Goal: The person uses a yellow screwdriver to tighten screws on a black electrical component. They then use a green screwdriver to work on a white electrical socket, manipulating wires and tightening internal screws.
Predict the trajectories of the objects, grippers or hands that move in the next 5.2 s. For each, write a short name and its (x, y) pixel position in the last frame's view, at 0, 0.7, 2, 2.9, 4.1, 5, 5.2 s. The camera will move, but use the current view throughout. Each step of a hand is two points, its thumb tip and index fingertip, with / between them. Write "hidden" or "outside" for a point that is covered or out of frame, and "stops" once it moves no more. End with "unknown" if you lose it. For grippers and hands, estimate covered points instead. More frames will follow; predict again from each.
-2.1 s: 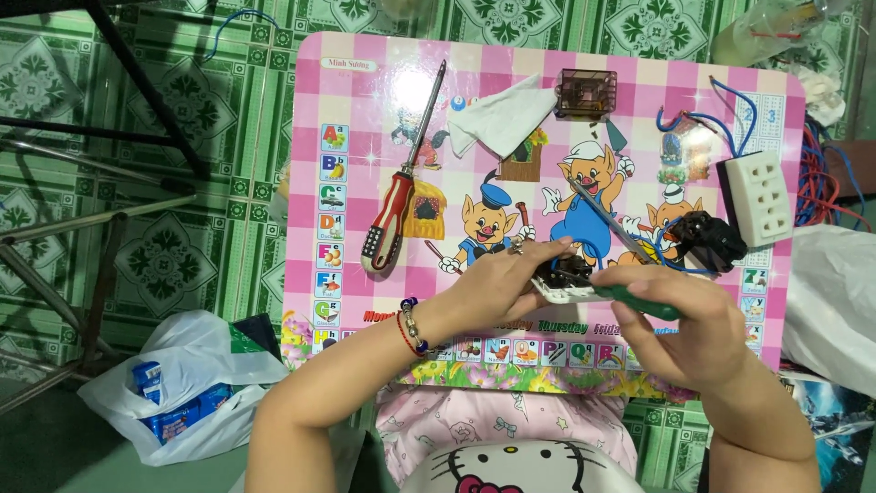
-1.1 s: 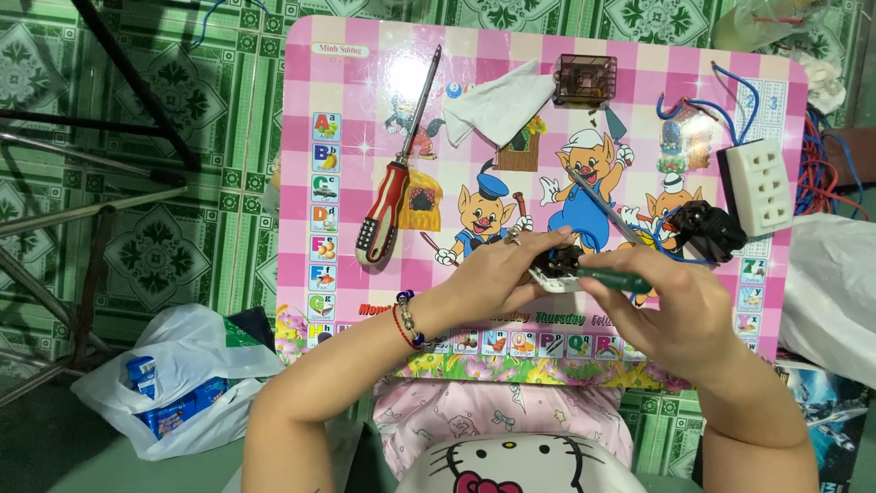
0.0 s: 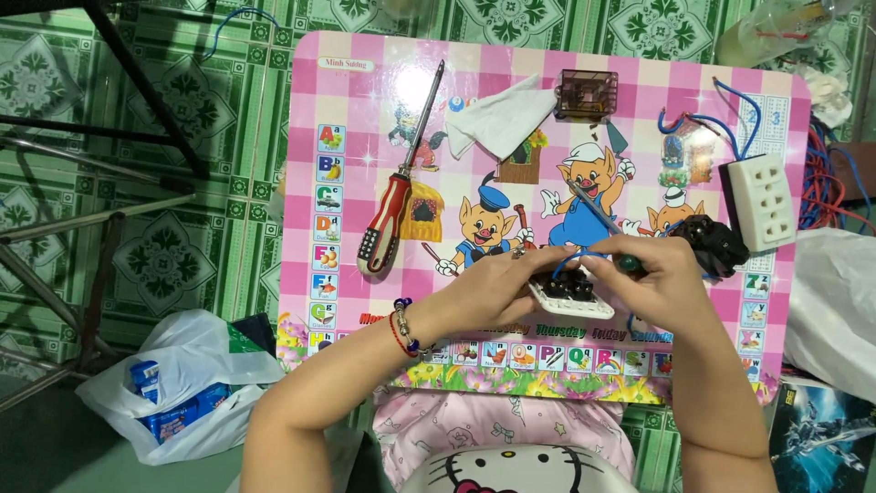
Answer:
green-handled screwdriver: (627, 263) (623, 270) (619, 268) (612, 272) (609, 271) (606, 269) (601, 271)
short blue wire: (571, 259) (569, 273) (568, 272) (574, 279) (570, 278) (569, 267) (565, 267)
left hand: (540, 296)/(562, 252) (546, 295)/(572, 263) (542, 284)/(571, 261) (544, 278)/(574, 273) (546, 283)/(571, 271) (548, 289)/(571, 266) (546, 287)/(566, 261)
right hand: (584, 257)/(575, 259) (590, 270)/(580, 270) (588, 263)/(574, 266) (589, 268)/(573, 278) (583, 272)/(575, 282) (571, 267)/(567, 275) (570, 267)/(566, 273)

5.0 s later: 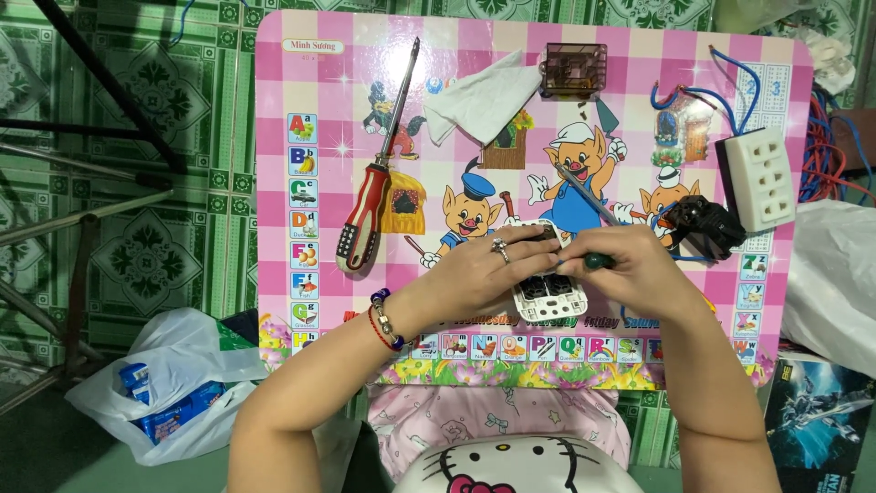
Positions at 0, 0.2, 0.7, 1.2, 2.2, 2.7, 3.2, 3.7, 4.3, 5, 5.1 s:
green-handled screwdriver: (595, 260) (590, 262) (590, 270) (587, 273) (600, 251) (585, 248) (584, 249) (584, 253) (582, 255) (571, 259) (573, 259)
white socket with black terminals: (546, 283) (547, 282) (548, 284) (549, 286) (548, 279) (537, 277) (536, 277) (537, 281) (537, 292) (528, 297) (528, 297)
short blue wire: (557, 259) (553, 259) hidden hidden (549, 247) (541, 246) (540, 247) (541, 254) (543, 261) (529, 259) (527, 258)
left hand: (536, 282)/(558, 259) (533, 280)/(552, 254) (528, 273)/(560, 252) (536, 285)/(566, 266) (524, 271)/(554, 231) (535, 292)/(535, 220) (531, 281)/(537, 219) (520, 282)/(535, 223) (543, 302)/(546, 231) (543, 327)/(543, 225) (542, 327)/(543, 226)
right hand: (559, 258)/(556, 267) (558, 258)/(554, 265) (560, 259)/(560, 259) (559, 265)/(555, 273) (566, 256)/(561, 257) (550, 250)/(549, 257) (548, 250)/(553, 258) (545, 247)/(546, 253) (548, 255)/(542, 260) (545, 268)/(533, 262) (544, 262)/(532, 254)

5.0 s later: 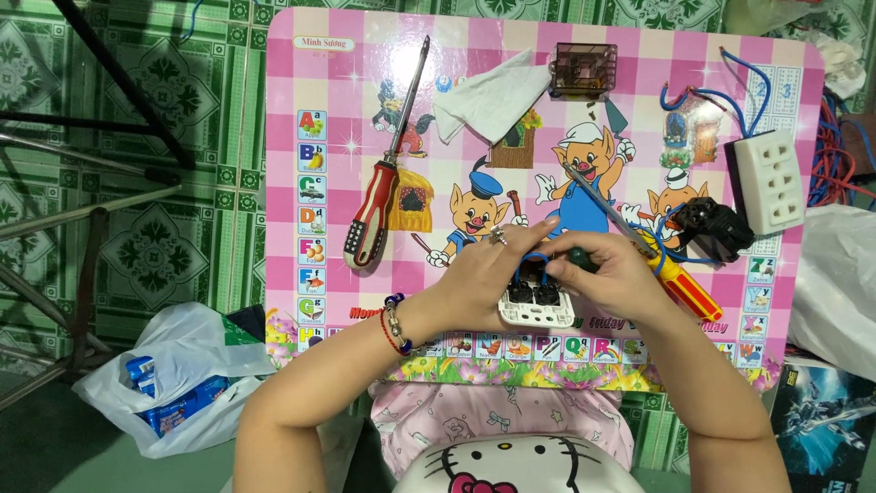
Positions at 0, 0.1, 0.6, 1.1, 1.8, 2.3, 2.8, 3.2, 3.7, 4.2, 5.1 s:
green-handled screwdriver: (579, 257) (581, 257) (592, 258) (592, 259) (706, 201) (619, 118) (656, 131) (590, 273) (581, 264) (581, 265) (631, 229)
left hand: (550, 325)/(552, 223) (549, 325)/(552, 224) (551, 323)/(551, 245) stops
right hand: (552, 266)/(541, 260) (551, 260)/(540, 253) (556, 263)/(550, 264) (555, 260)/(551, 262) (677, 180)/(660, 184) (598, 115)/(606, 104) (618, 141)/(621, 127) (554, 286)/(546, 284) (551, 283)/(543, 279) (558, 287)/(547, 285) (619, 225)/(601, 209)

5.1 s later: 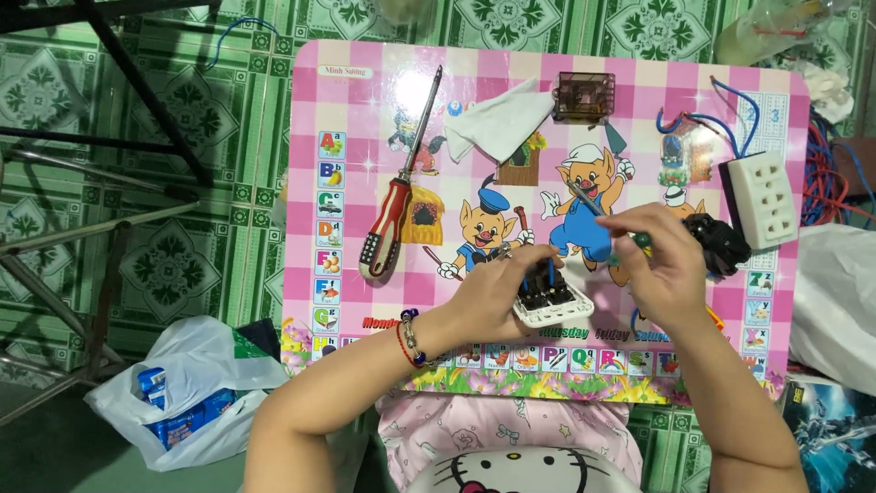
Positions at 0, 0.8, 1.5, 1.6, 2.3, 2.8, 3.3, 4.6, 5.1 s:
green-handled screwdriver: (632, 240) (621, 310) (612, 316) (613, 317) (610, 315) (608, 320) (606, 321) (598, 308) (601, 319)
right hand: (620, 236)/(603, 222) (584, 306)/(580, 299) (577, 306)/(572, 304) (578, 308)/(573, 303) (569, 306)/(574, 302) (567, 309)/(571, 305) (562, 309)/(578, 304) (557, 307)/(618, 296) (581, 328)/(603, 334)

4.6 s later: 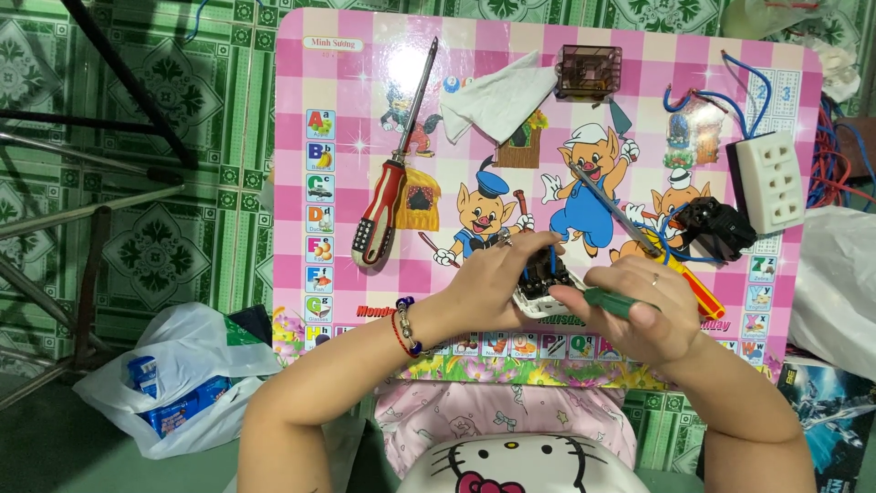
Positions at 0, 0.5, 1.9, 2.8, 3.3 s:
green-handled screwdriver: (606, 300) (607, 310) (617, 314) (599, 315) (590, 306)
right hand: (562, 298)/(629, 289) (586, 318)/(611, 326) (597, 317)/(637, 332) (590, 341)/(612, 332) (576, 323)/(596, 322)

